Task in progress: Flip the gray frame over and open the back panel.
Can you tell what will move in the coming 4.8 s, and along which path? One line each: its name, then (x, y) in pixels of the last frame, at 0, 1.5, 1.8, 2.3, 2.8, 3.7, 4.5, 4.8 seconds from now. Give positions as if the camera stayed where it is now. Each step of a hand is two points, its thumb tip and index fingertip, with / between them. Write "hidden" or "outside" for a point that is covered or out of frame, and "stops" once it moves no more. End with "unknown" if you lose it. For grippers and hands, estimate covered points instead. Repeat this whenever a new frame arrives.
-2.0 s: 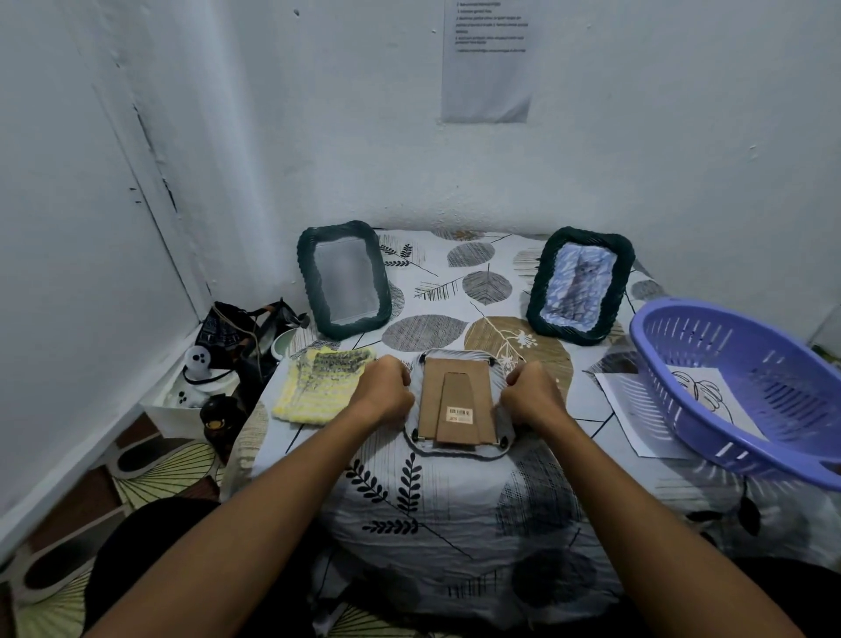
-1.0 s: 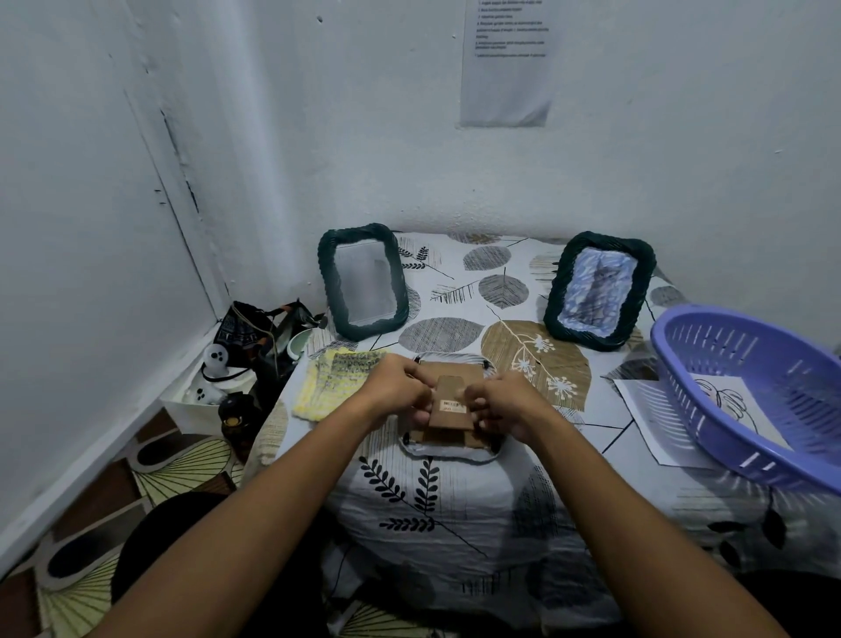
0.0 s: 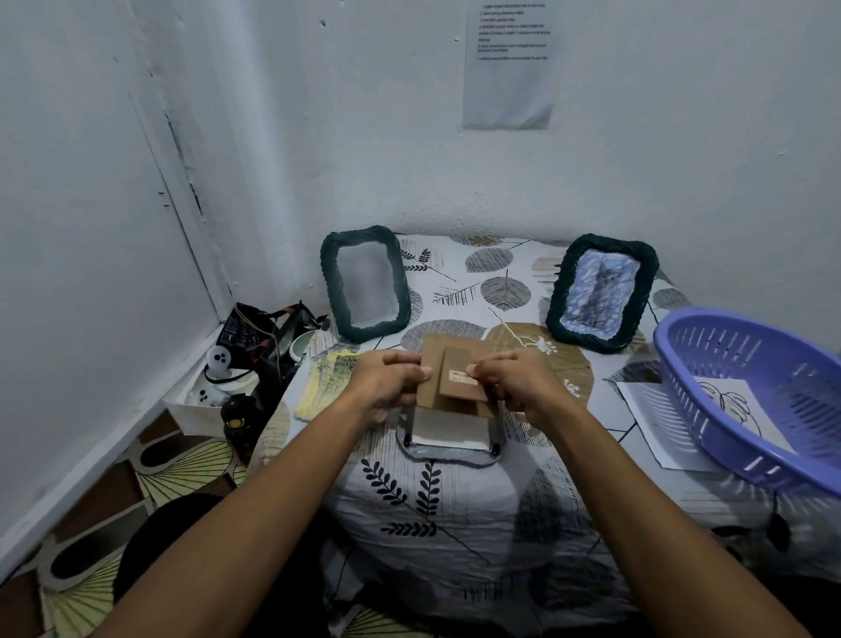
brown cardboard back panel: (457, 376) (551, 416) stops
white paper sheet: (451, 424) (451, 424) (451, 424) (451, 424) (451, 424) (455, 402) (457, 403) (466, 387)
left hand: (430, 377)/(424, 362) (531, 451)/(523, 415) (531, 451)/(521, 417) (488, 419)/(480, 382) (448, 438)/(440, 403) (450, 440)/(440, 402) (451, 440)/(442, 402) (453, 372)/(441, 344)
right hand: (470, 373)/(473, 378) (556, 426)/(570, 418) (557, 427)/(568, 420) (529, 391)/(527, 391) (498, 404)/(485, 402) (466, 393)/(483, 395) (473, 393)/(488, 392) (487, 386)/(493, 378)

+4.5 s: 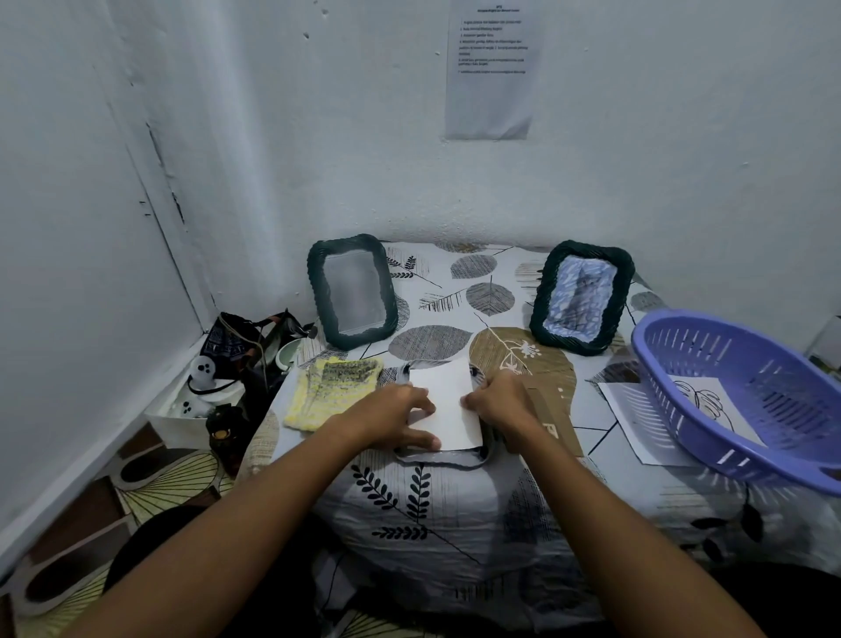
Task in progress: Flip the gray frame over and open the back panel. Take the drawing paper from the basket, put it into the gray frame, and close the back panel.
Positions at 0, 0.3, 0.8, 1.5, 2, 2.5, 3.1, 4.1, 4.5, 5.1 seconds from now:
white paper sheet: (445, 406) (453, 390) (543, 361) (636, 406) (655, 420) (645, 426) stops
leaf drawing paper: (711, 408) (711, 408) (711, 408) (711, 408) (711, 408) (711, 408) (705, 407) (699, 313) (566, 324) (458, 374)
purple plastic basket: (753, 399) (753, 399) (753, 399) (772, 397) (757, 396) (752, 400) (744, 401) stops
left hand: (441, 443)/(431, 406) (441, 376)/(429, 349) (507, 369)/(510, 348) (605, 405)/(606, 380) (627, 416)/(631, 392) (641, 366)/(619, 356) (674, 377)/(644, 356) (680, 287)/(695, 310) (539, 317)/(551, 308) (427, 386)/(427, 369)
right hand: (461, 397)/(475, 395) (474, 389)/(480, 381) (584, 342)/(588, 347) (660, 374)/(669, 374) (639, 382)/(655, 379) (671, 354)/(679, 369) (714, 428)/(747, 413) (687, 305)/(682, 312) (573, 300)/(567, 285) (477, 389)/(484, 380)

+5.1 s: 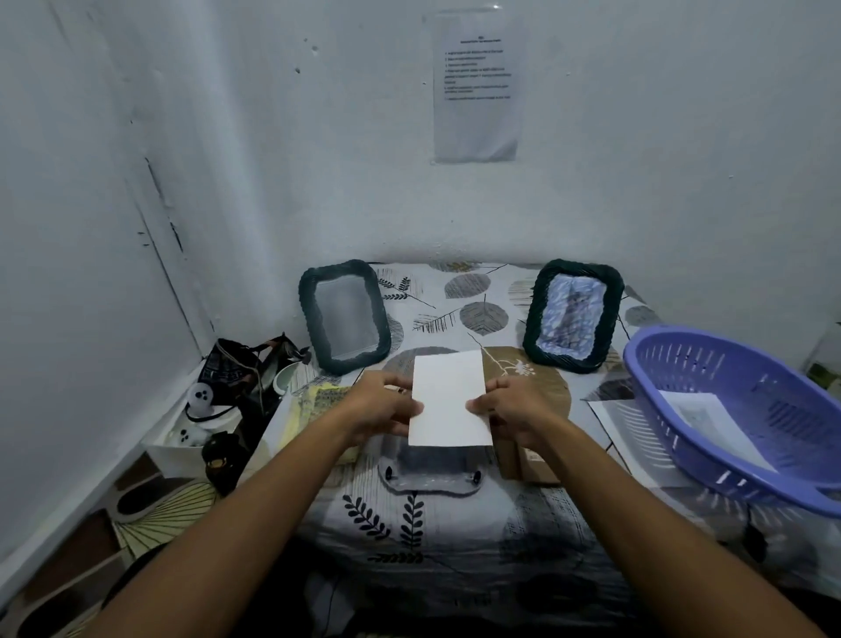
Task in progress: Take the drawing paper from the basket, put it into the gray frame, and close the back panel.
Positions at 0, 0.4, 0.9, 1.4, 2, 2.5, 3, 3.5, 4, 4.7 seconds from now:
brown cardboard back panel: (528, 445) (528, 445) (528, 445) (528, 445) (528, 445) (528, 445) (528, 445) (532, 438) (536, 439) (515, 382)
leaf drawing paper: (448, 399) (431, 426) (429, 432) (429, 430) (429, 428) (430, 429) (430, 430) (438, 432) stops
left hand: (418, 412)/(418, 394) (407, 439)/(401, 412) (415, 446)/(411, 398) (409, 461)/(411, 409) (408, 467)/(413, 403) (407, 466)/(413, 399) (406, 467)/(413, 403) (491, 455)/(493, 395) (540, 484)/(524, 445) (486, 386)/(479, 363)
right hand: (469, 413)/(476, 404) (460, 433)/(465, 423) (456, 431)/(458, 395) (449, 456)/(454, 417) (452, 457)/(451, 412) (455, 460)/(447, 407) (453, 462)/(447, 409) (533, 410)/(533, 411) (550, 437)/(548, 440) (525, 387)/(531, 389)

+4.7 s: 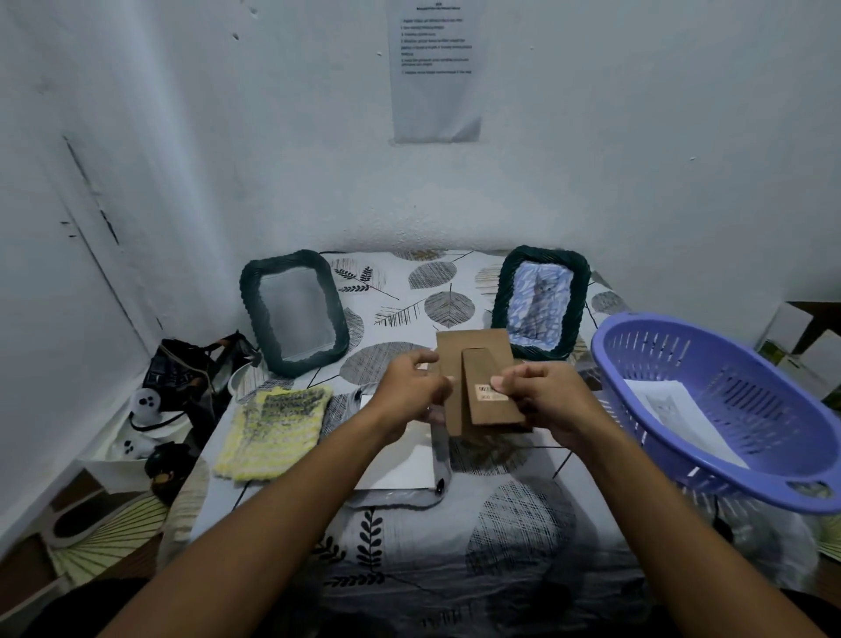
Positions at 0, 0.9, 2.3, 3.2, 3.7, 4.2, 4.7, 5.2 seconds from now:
brown cardboard back panel: (478, 381) (393, 433) (394, 437) (394, 440) (396, 442) stops
left hand: (448, 386)/(441, 361) (353, 439)/(351, 425) (355, 436)/(357, 434) (357, 447)/(346, 441) (363, 452)/(359, 430) (348, 388)/(351, 378) (360, 397)/(366, 390) (358, 399)/(364, 391)
right hand: (489, 387)/(495, 388) (430, 434)/(431, 420) (426, 431)/(427, 419) (420, 438)/(426, 424) (422, 438)/(427, 419) (449, 383)/(438, 377) (430, 395)/(422, 388) (429, 399)/(423, 390)

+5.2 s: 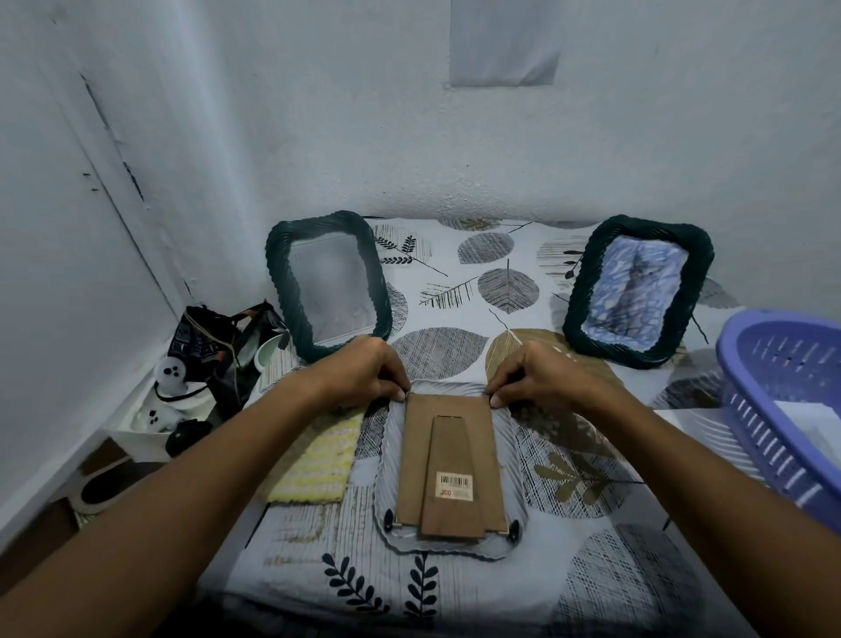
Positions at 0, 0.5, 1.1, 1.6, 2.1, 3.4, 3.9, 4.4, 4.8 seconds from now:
left hand: (403, 398)/(410, 389) (407, 397)/(408, 390) (403, 394)/(409, 388) (406, 393)/(409, 389) (407, 393)/(409, 389) (420, 499)/(418, 452) (420, 506)/(420, 458) (423, 533)/(400, 493) (425, 545)/(393, 503)
right hand: (492, 406)/(484, 393) (492, 400)/(484, 391) (496, 397)/(488, 391) (492, 395)/(485, 393) (491, 395)/(485, 394) (502, 474)/(492, 450) (502, 490)/(492, 458) (508, 515)/(507, 501) (484, 547)/(517, 521)

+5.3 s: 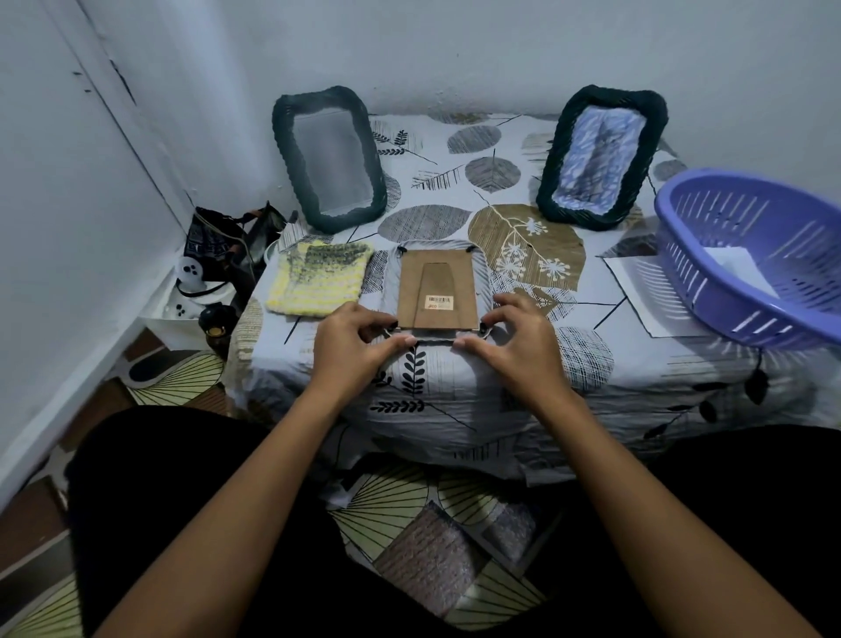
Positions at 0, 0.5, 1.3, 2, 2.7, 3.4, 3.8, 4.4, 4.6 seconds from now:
gray picture frame: (438, 292) (436, 292) (436, 292) (435, 292) (437, 285) (460, 209) (482, 206) (466, 214) (461, 230)
brown cardboard back panel: (438, 289) (436, 289) (436, 290) (435, 289) (437, 284) (452, 224) (477, 218) hidden hidden
left hand: (417, 333)/(396, 311) (415, 333)/(396, 312) (416, 336)/(397, 314) (419, 327)/(397, 310) (377, 282)/(383, 274) (507, 159)/(500, 172) (474, 169)/(464, 157) (404, 182)/(402, 169) (395, 199)/(392, 189)
right hand: (456, 340)/(480, 326) (457, 339)/(473, 322) (463, 344)/(475, 324) (476, 311)/(479, 311) (486, 291)/(490, 277) (499, 199)/(498, 183) (483, 190)/(485, 179) (516, 216)/(494, 231) (514, 236)/(496, 243)

